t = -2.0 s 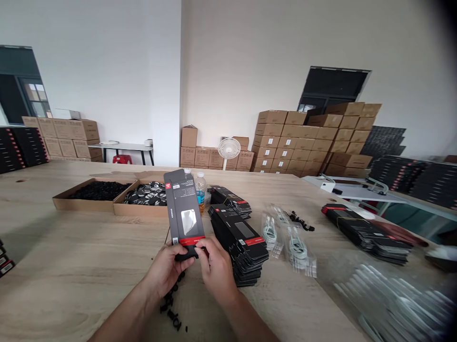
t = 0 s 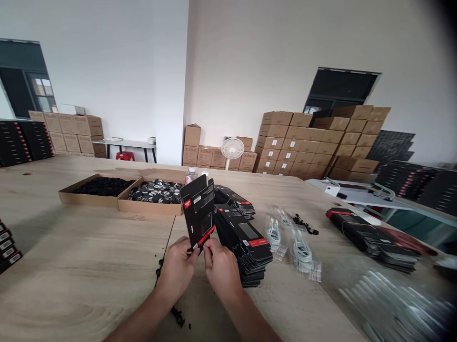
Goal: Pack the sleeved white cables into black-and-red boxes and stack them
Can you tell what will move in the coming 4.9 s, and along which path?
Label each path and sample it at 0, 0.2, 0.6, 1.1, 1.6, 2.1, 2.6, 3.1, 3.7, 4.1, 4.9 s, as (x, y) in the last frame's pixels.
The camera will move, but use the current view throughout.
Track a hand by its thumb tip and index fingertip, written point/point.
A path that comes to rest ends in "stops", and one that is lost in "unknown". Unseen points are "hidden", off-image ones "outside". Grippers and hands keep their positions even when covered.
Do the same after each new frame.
black-and-red window box: (199, 213) (198, 212) (199, 215) (196, 224) (185, 278) (191, 281) (201, 261) (195, 279) (191, 285) (191, 291) (196, 298)
left hand: (199, 248)/(207, 246) (198, 248)/(206, 249) (198, 250)/(203, 253) (195, 246)/(202, 240) (197, 243)/(210, 259) (193, 244)/(222, 279) (199, 241)/(199, 251) (193, 238)/(185, 226) (195, 240)/(196, 241) (202, 252)/(204, 254) (205, 257)/(207, 246)
right hand: (209, 246)/(204, 250) (210, 246)/(205, 250) (206, 250)/(198, 251) (206, 238)/(203, 245) (212, 242)/(211, 227) (222, 251)/(209, 253) (205, 247)/(197, 241) (202, 244)/(207, 226) (211, 234)/(205, 243) (211, 239)/(212, 246) (208, 249)/(212, 259)

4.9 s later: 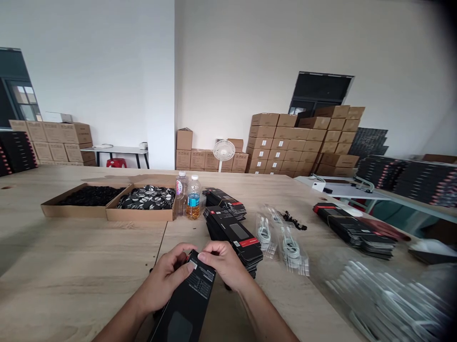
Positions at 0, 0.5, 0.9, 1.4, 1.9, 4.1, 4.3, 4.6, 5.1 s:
black-and-red window box: (186, 304) (180, 294) (179, 294) (175, 291) (188, 260) (205, 244) (211, 258) (208, 263) (205, 265)
white cable in clear sleeve: (291, 249) (291, 249) (291, 249) (291, 249) (291, 249) (309, 305) (285, 326) outside (277, 287)
left hand: (195, 261)/(197, 249) (185, 249)/(189, 244) (182, 245)/(184, 242) (176, 243)/(179, 239) (167, 236)/(163, 227) (174, 263)/(181, 231) (177, 269)/(190, 238) (173, 270)/(192, 238) (167, 271)/(189, 243)
right hand: (197, 253)/(202, 263) (205, 250)/(190, 245) (199, 259)/(188, 240) (195, 255)/(186, 237) (196, 263)/(186, 245) (307, 330)/outside outside (309, 320)/(264, 289) (314, 318)/(288, 265)

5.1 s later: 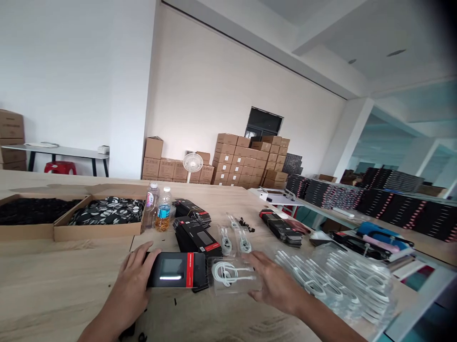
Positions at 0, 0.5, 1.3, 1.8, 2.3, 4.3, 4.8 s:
black-and-red window box: (176, 270) (182, 258) (186, 298) (184, 308) (188, 326) hidden hidden
white cable in clear sleeve: (232, 276) (179, 259) (185, 308) (183, 313) (187, 319) hidden hidden
left hand: (137, 282)/(161, 251) (160, 283)/(168, 252) (173, 288)/(184, 279) (167, 287)/(169, 286) (177, 283)/(188, 280) unknown
right hand: (254, 293)/(240, 257) (207, 282)/(208, 240) (207, 292)/(199, 276) (204, 293)/(207, 290) (200, 283)/(197, 287) unknown

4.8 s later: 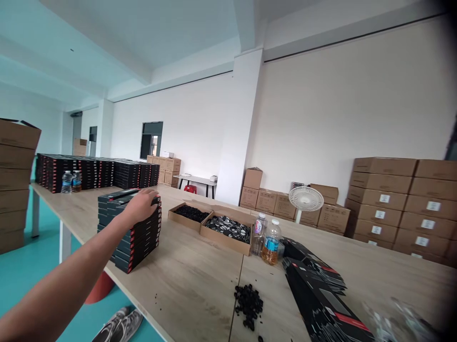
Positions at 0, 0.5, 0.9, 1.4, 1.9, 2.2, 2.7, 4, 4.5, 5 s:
black-and-red window box: (139, 196) (165, 200) hidden hidden hidden hidden hidden hidden hidden hidden
black-and-red window box: (330, 304) (330, 304) (329, 300) (338, 298) (251, 242) (259, 252) (258, 252) (276, 263) (258, 298) (260, 300)
left hand: (162, 205)/(164, 196) (264, 278)/(270, 279) (274, 298)/(280, 309) (277, 287)/(283, 295) (256, 268)/(255, 265) (261, 283)/(259, 276) (265, 278)/(264, 278) (278, 296)/(283, 296) (262, 272)/(277, 293) (264, 274)/(286, 305)

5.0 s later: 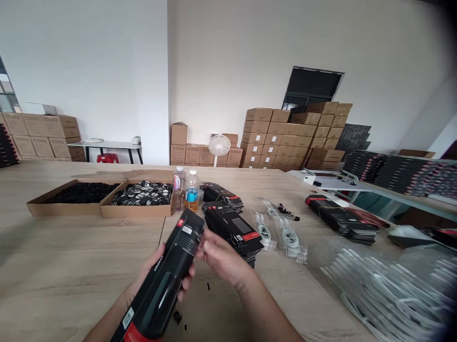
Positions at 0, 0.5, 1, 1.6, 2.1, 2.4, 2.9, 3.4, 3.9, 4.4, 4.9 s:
black-and-red window box: (163, 283) (181, 264) (176, 281) (174, 284) (172, 291) (176, 294) (176, 295) (174, 288) (198, 285) (223, 323) (227, 303)
white cable in clear sleeve: (290, 238) (290, 238) (290, 238) (290, 238) (290, 238) (290, 238) (290, 238) (290, 238) (290, 238) (290, 241) (298, 245)
left hand: (170, 241)/(196, 262) (181, 241)/(183, 248) (175, 238)/(168, 227) (176, 237)/(175, 232) (179, 249)/(182, 246) (183, 256)/(186, 251) (182, 254)/(185, 238) (173, 246)/(175, 236) (177, 243)/(170, 240) (198, 323)/(227, 291) (190, 298)/(216, 268)
right hand: (205, 241)/(197, 239) (185, 246)/(180, 244) (185, 244)/(191, 226) (188, 238)/(186, 239) (191, 241)/(191, 236) (196, 236)/(196, 246) (192, 243)/(192, 249) (186, 253)/(179, 234) (226, 224)/(220, 219) (303, 252)/(295, 249) (298, 245)/(295, 244)

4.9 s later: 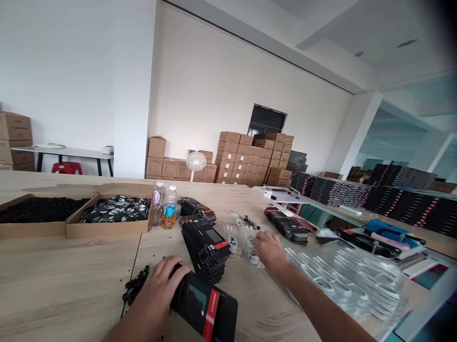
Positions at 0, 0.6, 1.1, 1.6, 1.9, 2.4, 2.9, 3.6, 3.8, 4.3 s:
black-and-red window box: (200, 302) (180, 261) (177, 275) (195, 284) (198, 266) (203, 297) (200, 321) (204, 336) outside (211, 341)
white cable in clear sleeve: (255, 247) (230, 329) (240, 310) (221, 284) (191, 272) (201, 302) (200, 323) outside outside outside
left hand: (168, 305)/(192, 273) (151, 278)/(164, 245) (146, 290)/(166, 257) (164, 301)/(181, 269) (183, 298)/(182, 262) (191, 302)/(188, 264) (184, 299)/(191, 287) (192, 301)/(205, 291) (196, 311)/(210, 302) (196, 307)/(210, 296)
right hand: (255, 247)/(253, 247) outside/(221, 314) (263, 329)/(239, 288) (242, 307)/(226, 262) (215, 285)/(235, 246) (222, 294)/(225, 266) (223, 307)/(220, 297) (213, 300)/(209, 301) (219, 321)/(211, 309) (221, 305)/(216, 308)

